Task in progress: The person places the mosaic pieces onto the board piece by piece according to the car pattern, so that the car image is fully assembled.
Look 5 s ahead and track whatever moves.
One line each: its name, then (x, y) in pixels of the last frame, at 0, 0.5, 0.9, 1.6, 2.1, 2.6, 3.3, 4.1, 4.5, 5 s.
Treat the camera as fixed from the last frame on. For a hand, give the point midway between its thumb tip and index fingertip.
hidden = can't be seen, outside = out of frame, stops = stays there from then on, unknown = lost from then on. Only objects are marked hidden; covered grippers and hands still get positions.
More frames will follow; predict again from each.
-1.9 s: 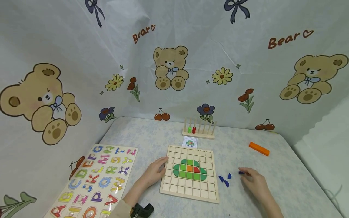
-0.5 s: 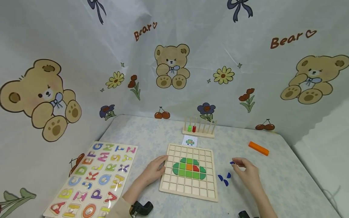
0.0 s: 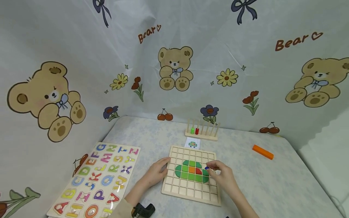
blue semicircle mosaic piece: (207, 168) (193, 171) (186, 177) (184, 180) stops
right hand: (209, 168) (195, 172) (187, 179) (184, 182) (183, 182) (183, 183) (192, 177) (234, 179) stops

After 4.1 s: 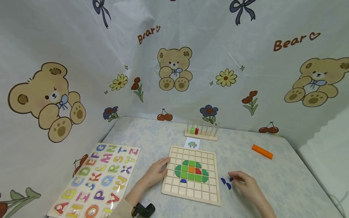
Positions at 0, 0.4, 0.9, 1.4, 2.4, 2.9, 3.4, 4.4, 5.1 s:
blue semicircle mosaic piece: (231, 179) (231, 179) (231, 178) (230, 178) (202, 171) (187, 178) (183, 183) stops
right hand: (233, 179) (233, 181) (233, 178) (232, 178) (204, 172) (188, 180) (184, 185) (183, 185) (202, 175)

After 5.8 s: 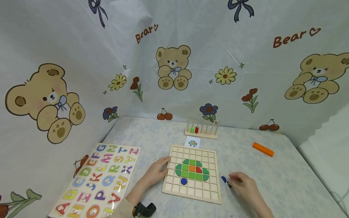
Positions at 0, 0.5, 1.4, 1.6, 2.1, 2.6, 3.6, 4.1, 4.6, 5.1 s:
blue semicircle mosaic piece: (229, 184) (229, 183) (221, 175) (213, 174) (199, 180) (197, 182) stops
right hand: (231, 180) (230, 184) (224, 176) (216, 175) (201, 181) (199, 184) (199, 183) (219, 175) (224, 180) (226, 179)

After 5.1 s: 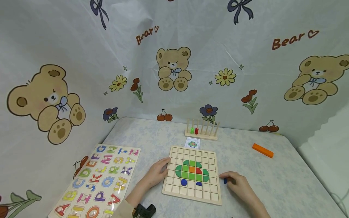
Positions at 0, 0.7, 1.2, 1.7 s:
blue semicircle mosaic piece: (225, 180) (223, 178) (215, 175) (202, 183)
right hand: (226, 180) (225, 178) (217, 175) (203, 184)

